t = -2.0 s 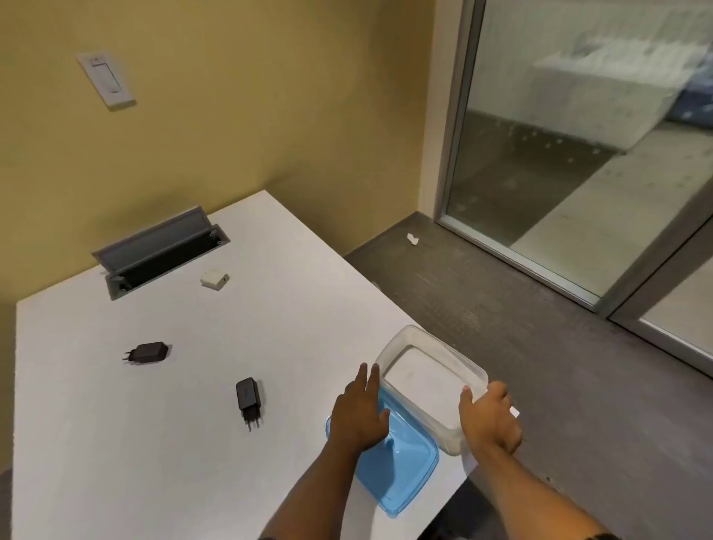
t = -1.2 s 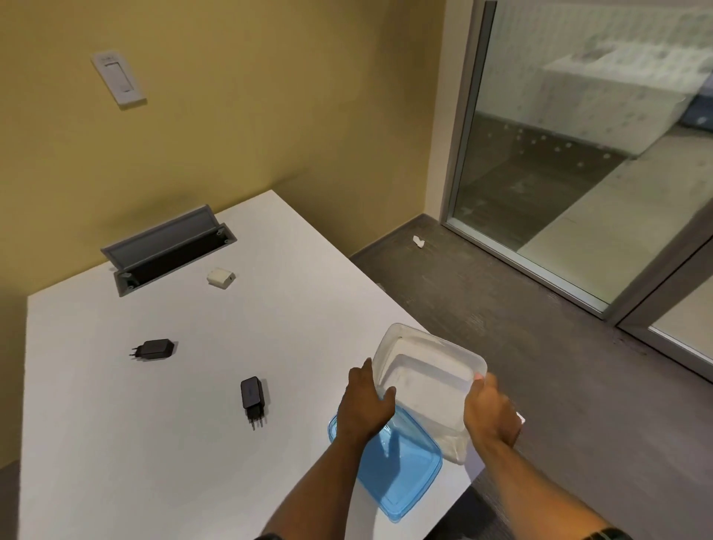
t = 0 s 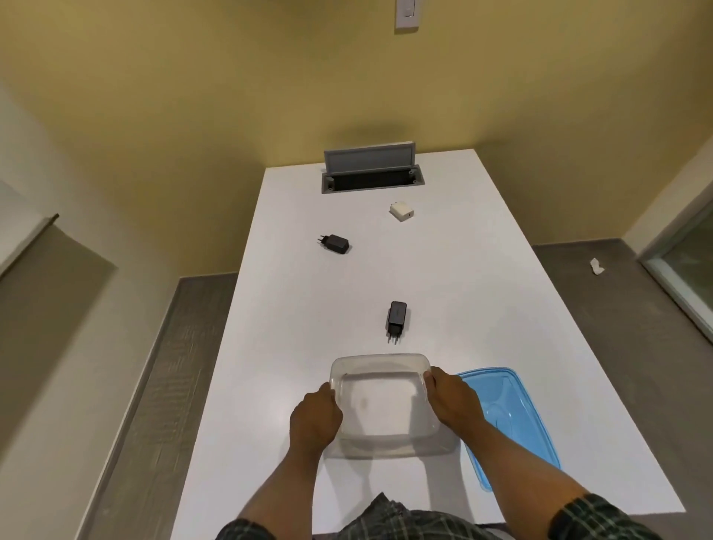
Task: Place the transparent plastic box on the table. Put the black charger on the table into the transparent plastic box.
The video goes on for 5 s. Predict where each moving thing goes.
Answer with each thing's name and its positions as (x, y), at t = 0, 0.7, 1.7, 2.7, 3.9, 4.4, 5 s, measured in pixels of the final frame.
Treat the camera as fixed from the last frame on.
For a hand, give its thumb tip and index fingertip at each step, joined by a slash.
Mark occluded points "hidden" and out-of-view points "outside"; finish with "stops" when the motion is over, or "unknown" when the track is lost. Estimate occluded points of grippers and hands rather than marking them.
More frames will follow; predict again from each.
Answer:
black charger: (397, 318) (397, 318) (394, 329) (395, 320) (362, 398) (354, 409) (347, 408)
left hand: (326, 398)/(330, 404) (333, 388)/(317, 368) (370, 438)/(349, 352) (369, 438)/(348, 350) (366, 442)/(348, 350) (364, 443)/(347, 350) (365, 434)/(349, 347)
right hand: (431, 370)/(434, 387) (421, 357)/(437, 374) (406, 327)/(388, 306) (416, 337)/(415, 320) (362, 403)/(373, 406) (360, 416)/(360, 414) (372, 398)/(373, 400)

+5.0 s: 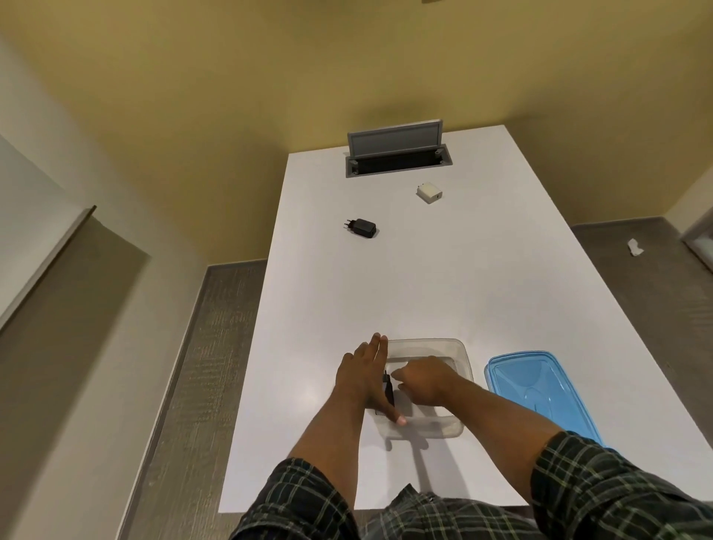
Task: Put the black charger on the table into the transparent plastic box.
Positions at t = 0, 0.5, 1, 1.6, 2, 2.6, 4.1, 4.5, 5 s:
black charger: (362, 228) (362, 228) (362, 228) (362, 228) (362, 228) (357, 231) (376, 268) (383, 290) (398, 327)
left hand: (402, 421)/(383, 335) (386, 343)/(359, 308) (365, 314)/(345, 291) (355, 289)/(339, 275) (354, 289)/(336, 272) (357, 297)/(339, 281) (348, 342)/(339, 322) (355, 343)/(346, 342) (398, 412)/(371, 349)
right hand: (407, 386)/(408, 388) (398, 348)/(406, 350) (407, 315)/(403, 298) (384, 288)/(381, 261) (371, 263)/(372, 237) (364, 245)/(356, 224) (376, 278)/(380, 274) (384, 301)/(396, 282) (402, 335)/(403, 336)

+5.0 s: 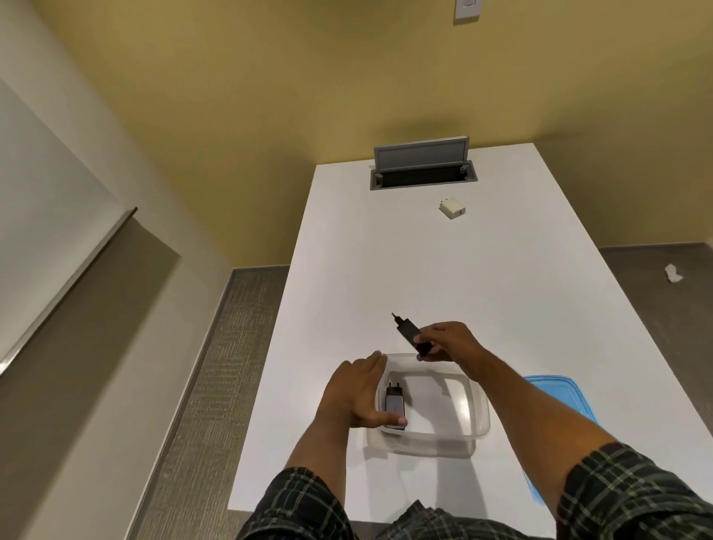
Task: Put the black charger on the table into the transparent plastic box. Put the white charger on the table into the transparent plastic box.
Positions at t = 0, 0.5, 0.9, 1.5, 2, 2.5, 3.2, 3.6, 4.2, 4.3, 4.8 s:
black charger: (413, 335) (430, 391) (432, 399) (418, 407) (416, 409) stops
left hand: (409, 419)/(386, 355) (404, 435)/(391, 350) (401, 436)/(392, 351) (397, 434)/(392, 352) (396, 435)/(393, 352) (411, 402)/(398, 348) (409, 305)/(395, 283) (403, 292)/(387, 276) (398, 275)/(391, 263) (398, 272)/(391, 259) (397, 271)/(391, 256)
right hand: (417, 343)/(418, 344) (434, 401)/(439, 396) (433, 416)/(442, 404) (417, 420)/(425, 403) (426, 398)/(420, 395) (420, 371)/(418, 370) (447, 310)/(452, 291) (445, 283)/(443, 263) (429, 252)/(441, 216) (428, 249)/(444, 211) (427, 242)/(440, 208)

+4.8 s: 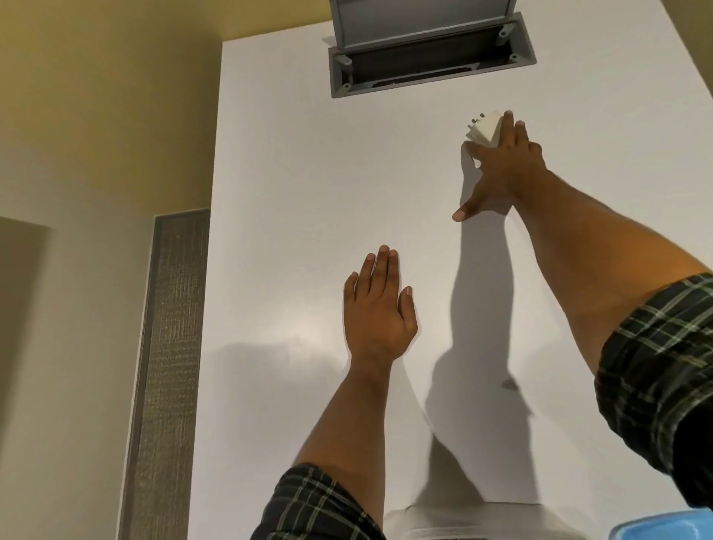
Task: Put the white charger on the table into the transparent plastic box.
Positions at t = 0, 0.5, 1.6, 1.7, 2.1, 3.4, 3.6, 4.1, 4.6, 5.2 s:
white charger: (489, 130) (488, 140) (527, 343) (532, 365) (556, 486) outside outside outside outside outside
left hand: (402, 290)/(388, 256) (401, 290)/(387, 256) (455, 444)/(419, 360) (466, 481)/(419, 382) outside/(451, 513) outside outside outside outside outside
right hand: (453, 218)/(472, 138) (454, 219)/(480, 170) (540, 384)/(535, 325) (550, 413)/(542, 352) outside/(544, 510) outside outside outside outside outside

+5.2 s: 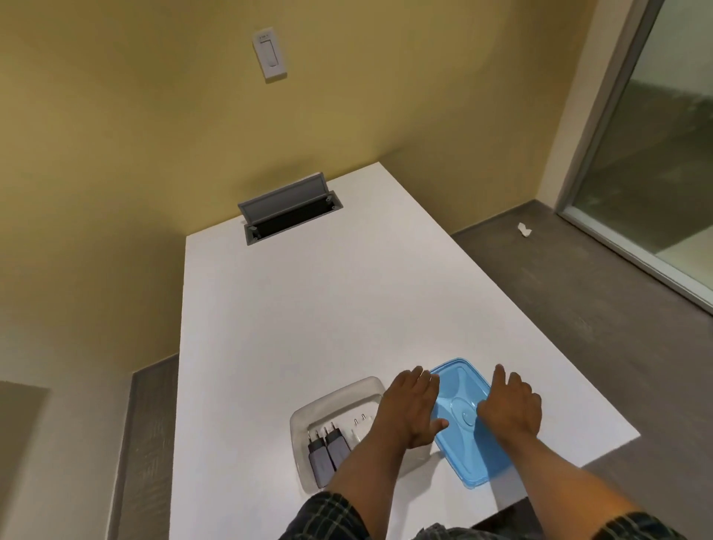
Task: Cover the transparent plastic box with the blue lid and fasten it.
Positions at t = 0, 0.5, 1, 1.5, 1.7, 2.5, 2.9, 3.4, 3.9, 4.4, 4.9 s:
blue plastic lid: (468, 419) (470, 421) (454, 373) (372, 351) (365, 343) (343, 415) (353, 423) (357, 423) stops
left hand: (445, 417)/(430, 374) (458, 435)/(435, 410) (437, 375)/(423, 354) (338, 340)/(340, 344) (312, 374)/(318, 365) (308, 445)/(288, 434) (321, 469)/(301, 443) (330, 500)/(294, 421) (326, 501)/(289, 415) (330, 504)/(297, 423) (330, 503)/(292, 412)
right hand: (487, 400)/(503, 370) (506, 407)/(507, 399) (493, 362)/(491, 355) (401, 366)/(393, 355) (385, 378)/(383, 352) (365, 400)/(373, 373) (370, 403)/(379, 373) (372, 394)/(380, 366) (372, 384)/(384, 384) (371, 384)/(386, 386) (371, 383)/(380, 376)

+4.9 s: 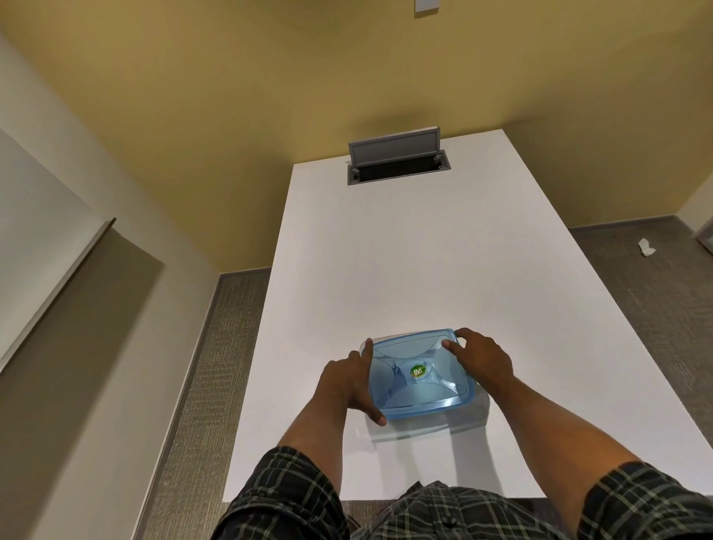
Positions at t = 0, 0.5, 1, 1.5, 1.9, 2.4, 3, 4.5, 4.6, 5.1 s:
left hand: (387, 423)/(368, 338) (395, 391)/(365, 359) (378, 380)/(361, 365) (373, 366)/(355, 349) (371, 363)/(361, 345) (371, 356)/(362, 341) (370, 349)/(364, 343) (373, 348)/(357, 341) (374, 347)/(358, 341) (381, 332)/(380, 325)
right hand: (447, 338)/(455, 337) (450, 333)/(454, 338) (446, 333)/(447, 331) (453, 332)/(455, 327) (447, 334)/(453, 327) (450, 336)/(454, 328) (435, 357)/(447, 324) (436, 401)/(442, 330) (437, 401)/(443, 333) (419, 325)/(428, 311)

